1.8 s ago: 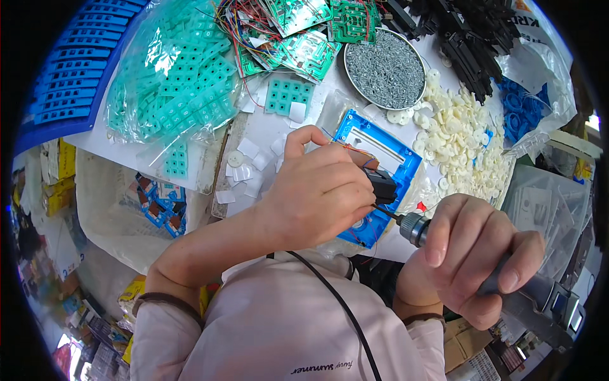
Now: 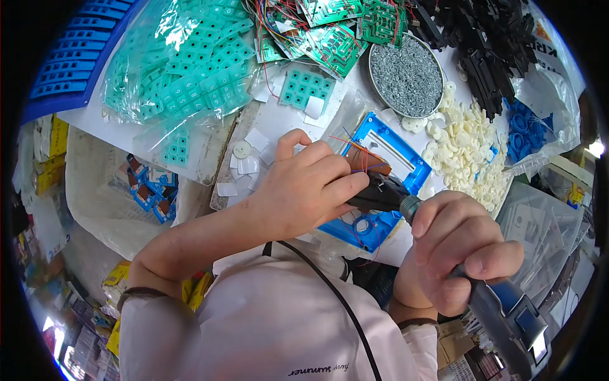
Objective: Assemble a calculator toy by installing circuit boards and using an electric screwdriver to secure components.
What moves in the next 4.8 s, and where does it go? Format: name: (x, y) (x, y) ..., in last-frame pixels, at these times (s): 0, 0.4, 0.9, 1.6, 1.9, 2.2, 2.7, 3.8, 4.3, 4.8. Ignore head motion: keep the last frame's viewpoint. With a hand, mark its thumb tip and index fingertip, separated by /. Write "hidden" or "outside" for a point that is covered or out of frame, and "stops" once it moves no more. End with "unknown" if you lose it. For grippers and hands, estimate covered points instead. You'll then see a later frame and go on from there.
gray electric screwdriver: (474, 284) (480, 303) (489, 308) (480, 277) (483, 274) (477, 273) (467, 275) (557, 232) stops
black plastic mechanism: (375, 192) (386, 192) (382, 189) (372, 191) (376, 187) (377, 189) (376, 189) (385, 177) (399, 163) (396, 160)
left hand: (345, 211)/(365, 182) (362, 213)/(373, 191) (353, 222)/(370, 211) (336, 206)/(353, 180) (351, 210)/(364, 180) (352, 212)/(366, 180) (348, 210)/(366, 180) (352, 189)/(370, 162) (356, 181)/(389, 146) (358, 181)/(391, 157)
right hand: (436, 302)/(472, 264) (454, 329)/(486, 291) (470, 349)/(496, 319) (453, 289)/(486, 250) (465, 286)/(489, 252) (451, 288)/(479, 252) (426, 287)/(461, 250) (488, 297)/(547, 313) (407, 184)/(415, 155) (400, 183)/(413, 164)

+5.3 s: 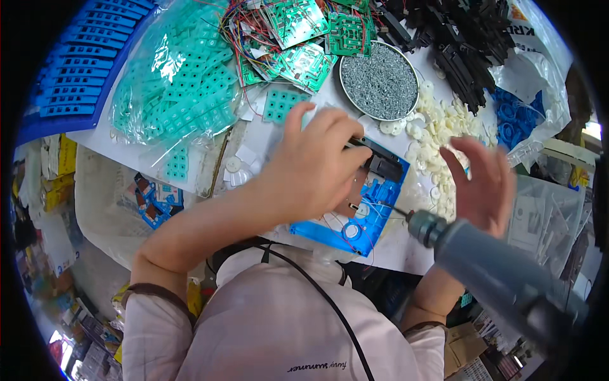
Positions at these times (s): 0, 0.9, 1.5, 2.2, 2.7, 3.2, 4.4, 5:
gray electric screwdriver: (495, 276) (519, 242) (513, 244) (490, 201) (552, 209) (542, 240) (530, 239) (530, 239)
black plastic mechanism: (376, 160) hidden hidden (388, 168) (290, 193) hidden hidden hidden
blue toy panel with circuit board: (354, 195) (354, 195) (354, 195) (354, 195) (334, 199) (126, 226) hidden hidden
round blue knob: hidden hidden hidden hidden hidden hidden (361, 233) (366, 206)
left hand: (348, 175)/(366, 151) (395, 179)/(395, 174) (388, 190)/(396, 172) (377, 182)/(379, 163) (294, 210)/(308, 139) (139, 237)/(133, 237) (353, 234)/(369, 208) (339, 234)/(361, 214)
right hand: (459, 220)/(495, 137) (510, 252)/(536, 200) (500, 241)/(518, 202) (433, 167)/(457, 157) (557, 248)/(564, 153) (553, 249)/(538, 187) (361, 253)/(362, 244) (370, 204)/(381, 209)

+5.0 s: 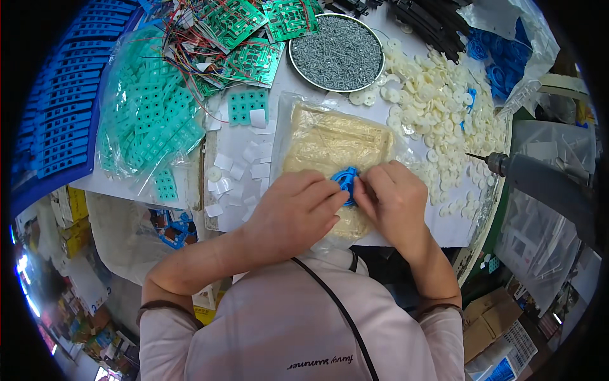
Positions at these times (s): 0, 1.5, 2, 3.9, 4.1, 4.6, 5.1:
blue toy panel with keypad holes: hidden hidden hidden (314, 129) (320, 140) (338, 159) (317, 162)
white printed faceplate: hidden hidden hidden hidden (509, 216) (316, 179) (289, 180)
left hand: (331, 220)/(348, 195) (152, 112)/(148, 74) outside (262, 189)/(264, 137) (268, 182)/(267, 135) (284, 195)/(284, 156) (256, 194)/(220, 125)
right hand: (359, 182)/(371, 185) (356, 226)/(352, 202) (369, 230)/(369, 216) (533, 136)/(537, 131) (537, 211)/(541, 193) (358, 206)/(394, 161) (324, 222)/(348, 148)

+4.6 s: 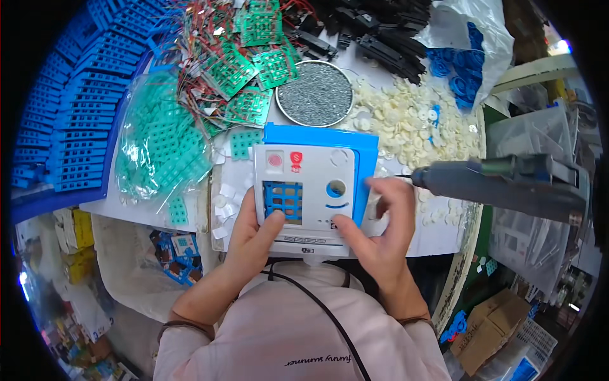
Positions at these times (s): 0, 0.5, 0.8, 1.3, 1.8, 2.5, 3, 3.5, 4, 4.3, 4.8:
blue toy panel with keypad holes: (322, 181) (304, 184) (301, 189) (289, 189) (283, 179) (292, 187) (299, 175) (293, 190) (318, 220) (329, 187) (322, 194)
white printed faceplate: (304, 198) (282, 200) (283, 203) (277, 203) (273, 191) (289, 201) (293, 188) (288, 207) (312, 219) (326, 187) (321, 194)
left hand: (279, 213)/(278, 182) (257, 213)/(227, 158) (258, 217)/(234, 159) (253, 214)/(232, 164) (241, 199)/(231, 163) (229, 158)/(247, 168) (233, 185)/(247, 207) (219, 152)/(248, 159) (264, 181)/(279, 154) (281, 206)/(272, 155) (281, 213)/(276, 168)
right hand: (342, 218)/(367, 177) (312, 230)/(329, 171) (311, 229)/(323, 173) (305, 227)/(310, 175) (308, 234)/(308, 176) (320, 251)/(319, 193) (319, 241)/(322, 185) (318, 258)/(317, 202) (375, 205)/(368, 183) (366, 220)/(384, 165) (344, 217)/(352, 189)

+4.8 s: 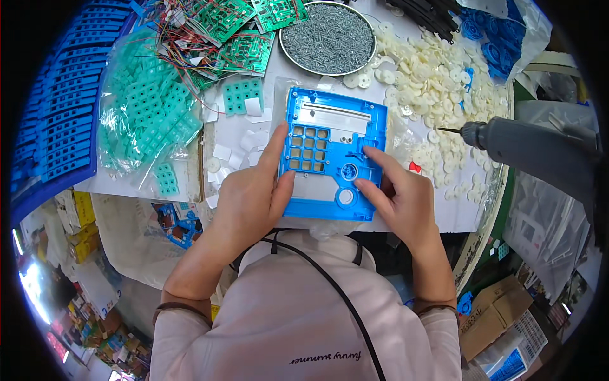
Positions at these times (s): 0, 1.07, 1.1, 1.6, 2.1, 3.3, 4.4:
small white plastic disc: hidden hidden hidden (344, 203) (355, 181) (348, 172) (347, 174)
left hand: (285, 178)/(277, 125) (326, 194)/(342, 174) (329, 194)/(343, 175) (336, 215)/(326, 214) (323, 197)/(336, 180) (320, 199)/(348, 176) (340, 118)/(344, 102)
right hand: (359, 184)/(370, 152) (408, 112)/(411, 107) (408, 118)/(412, 114) (352, 209)/(356, 200) (364, 181)/(374, 184) (377, 195)/(381, 192) (566, 219)/(571, 101)

